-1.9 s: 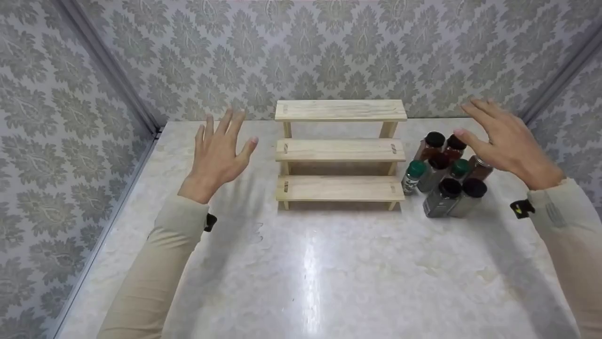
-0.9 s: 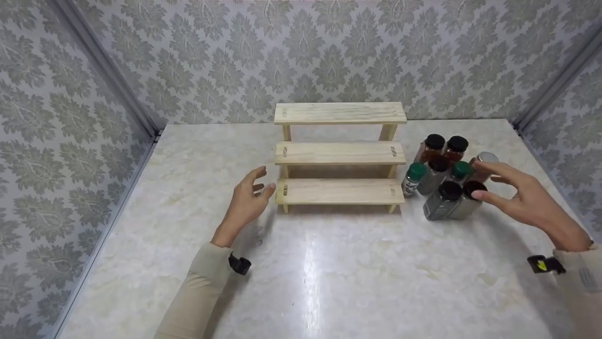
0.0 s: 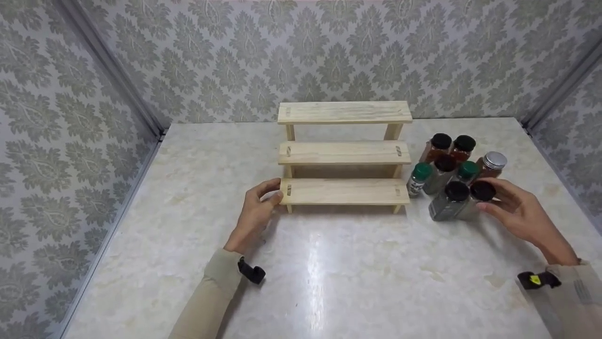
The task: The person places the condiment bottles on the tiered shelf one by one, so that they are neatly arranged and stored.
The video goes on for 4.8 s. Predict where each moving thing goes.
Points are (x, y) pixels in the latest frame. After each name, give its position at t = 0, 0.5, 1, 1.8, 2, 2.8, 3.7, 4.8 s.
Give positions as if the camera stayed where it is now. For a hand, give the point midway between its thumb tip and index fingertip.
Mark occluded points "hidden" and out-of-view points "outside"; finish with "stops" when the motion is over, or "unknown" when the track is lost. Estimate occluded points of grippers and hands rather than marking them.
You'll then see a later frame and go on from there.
black-capped jar of beige spice: (476, 201) (485, 191) (491, 155) (426, 109) (403, 103) (324, 88) (305, 93) (305, 92)
right hand: (472, 190) (483, 180) (493, 142) (425, 95) (400, 88) (315, 73) (295, 76) (341, 84)

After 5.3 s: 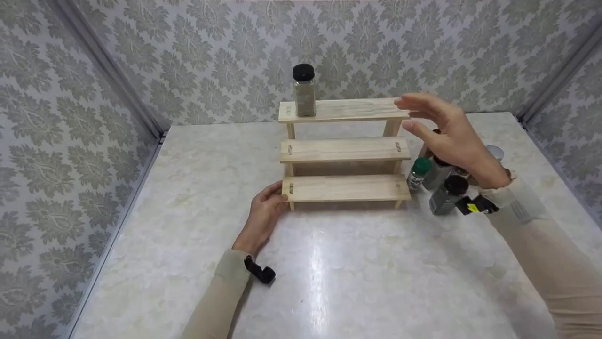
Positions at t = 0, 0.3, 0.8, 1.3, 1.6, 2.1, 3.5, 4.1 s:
black-capped jar of dark green herbs: (449, 195) (449, 195) (449, 195) (446, 193) (448, 193) (452, 183) (418, 131) (381, 103)
right hand: (397, 110) (422, 133) (445, 164) (447, 177) (446, 181) (454, 172) (418, 114) (380, 84)

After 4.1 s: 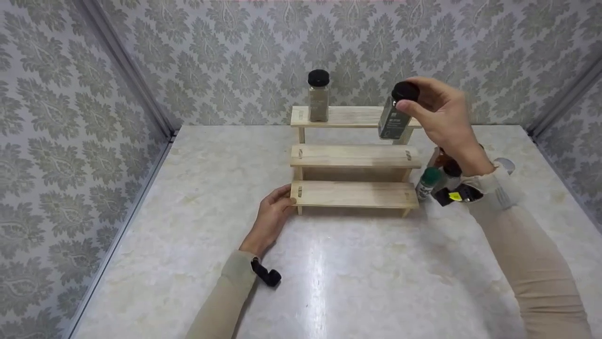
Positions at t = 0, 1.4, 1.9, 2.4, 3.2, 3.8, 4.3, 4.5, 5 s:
black-capped jar of dark green herbs: (398, 111) (345, 96) stops
right hand: (395, 92) (336, 76) (344, 72) (393, 74) (482, 119) (490, 149) (489, 166) (488, 169) (486, 170)

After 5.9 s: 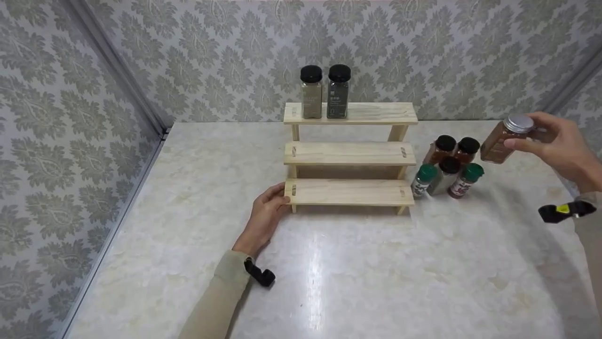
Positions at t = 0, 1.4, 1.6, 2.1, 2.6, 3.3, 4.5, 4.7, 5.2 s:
silver-capped jar of brown spice: (506, 138) (422, 89) (410, 88) (384, 89) (373, 91) stops
right hand: (497, 131) (416, 80) (403, 78) (377, 77) (364, 80) (377, 81) (463, 145) (464, 156) (456, 171)

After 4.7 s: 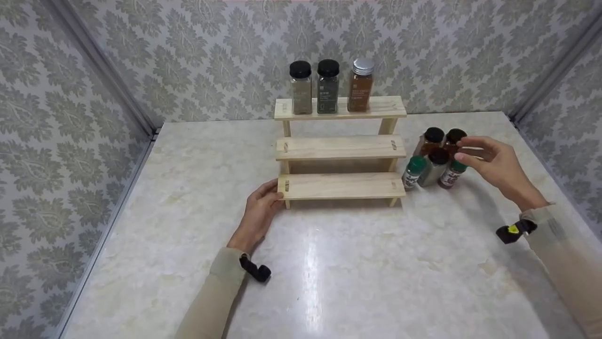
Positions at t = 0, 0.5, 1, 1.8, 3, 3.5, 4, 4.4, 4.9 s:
green-capped bottle of red spice: (452, 172) (454, 171) (454, 170) (477, 150) (435, 94) (405, 83) (387, 84) stops
right hand: (452, 146) (445, 162) (445, 168) (466, 149) (424, 94) (395, 83) (377, 81) stops

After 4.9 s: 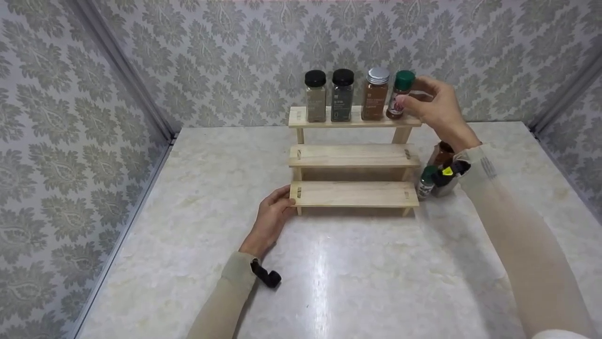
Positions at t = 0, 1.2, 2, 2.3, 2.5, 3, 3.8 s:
dark-capped jar of pale spice: (444, 186) (444, 186) (450, 178) (449, 178) (449, 177) (452, 175) (463, 147)
right hand: (393, 90) (449, 139) (444, 163) (443, 164) (442, 165) (445, 163) (459, 131)

